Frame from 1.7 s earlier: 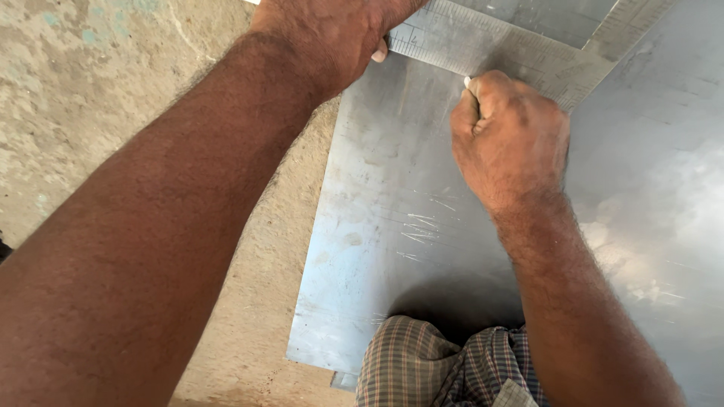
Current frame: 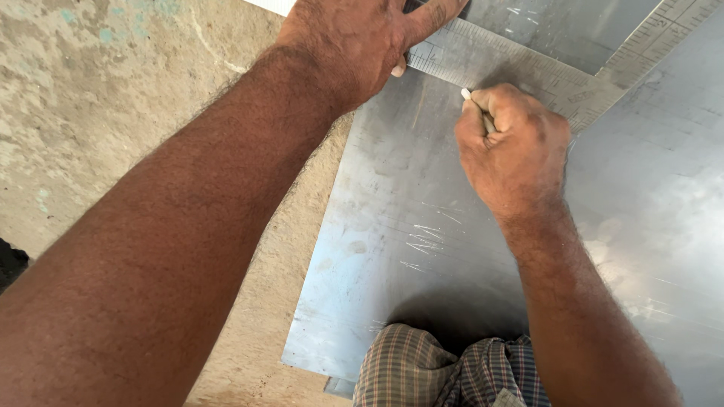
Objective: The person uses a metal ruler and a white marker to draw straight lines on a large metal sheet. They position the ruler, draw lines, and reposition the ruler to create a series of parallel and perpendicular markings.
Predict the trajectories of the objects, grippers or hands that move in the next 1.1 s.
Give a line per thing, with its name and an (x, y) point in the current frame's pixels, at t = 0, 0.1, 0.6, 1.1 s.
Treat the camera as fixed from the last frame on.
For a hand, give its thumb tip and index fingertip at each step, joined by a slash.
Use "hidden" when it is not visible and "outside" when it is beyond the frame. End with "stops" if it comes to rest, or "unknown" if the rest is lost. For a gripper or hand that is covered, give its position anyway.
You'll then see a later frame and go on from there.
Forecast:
right hand: (472, 103)/(476, 119) (472, 102)/(476, 119) (473, 104)/(478, 105) (473, 182)/(481, 191)

